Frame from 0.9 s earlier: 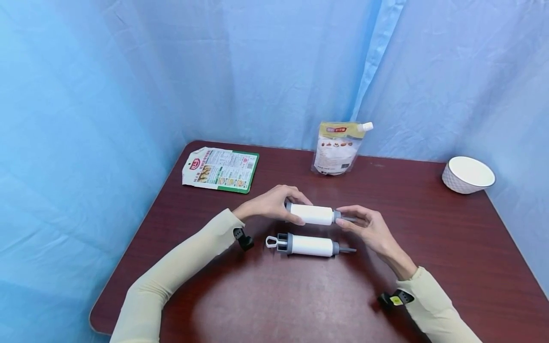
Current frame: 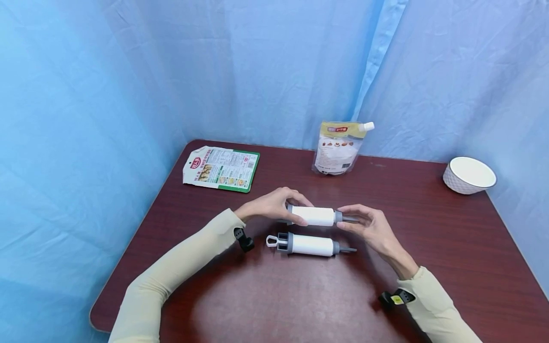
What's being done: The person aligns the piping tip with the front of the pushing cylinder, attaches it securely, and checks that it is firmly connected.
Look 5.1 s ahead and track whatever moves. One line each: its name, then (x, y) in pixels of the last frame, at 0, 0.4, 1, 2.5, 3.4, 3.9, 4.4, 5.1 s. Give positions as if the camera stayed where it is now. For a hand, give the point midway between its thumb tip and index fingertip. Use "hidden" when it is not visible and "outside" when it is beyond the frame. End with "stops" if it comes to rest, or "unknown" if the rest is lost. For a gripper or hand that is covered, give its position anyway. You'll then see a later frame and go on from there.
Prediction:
right hand: (342, 218) (342, 217) (345, 214) (344, 207) (344, 206) (345, 211) stops

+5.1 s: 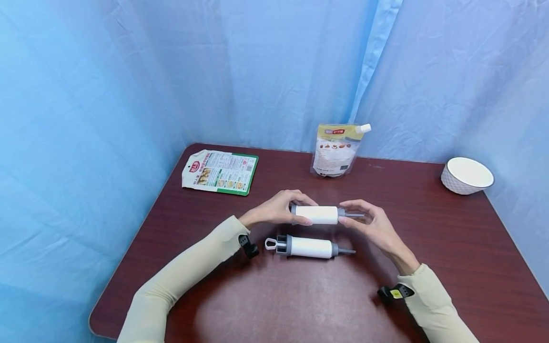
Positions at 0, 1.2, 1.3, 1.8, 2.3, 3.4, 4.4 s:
white pushing cylinder with grey plunger: (313, 214) (310, 216) (310, 215) (308, 213) (306, 210) (316, 198) (316, 197)
grey piping tip: (346, 214) (342, 218) (341, 216) (339, 214) (336, 210) (344, 201) (342, 199)
left hand: (318, 214) (315, 216) (315, 215) (313, 214) (309, 210) (309, 198) (309, 194)
right hand: (344, 212) (339, 216) (338, 215) (336, 212) (334, 208) (342, 199) (342, 197)

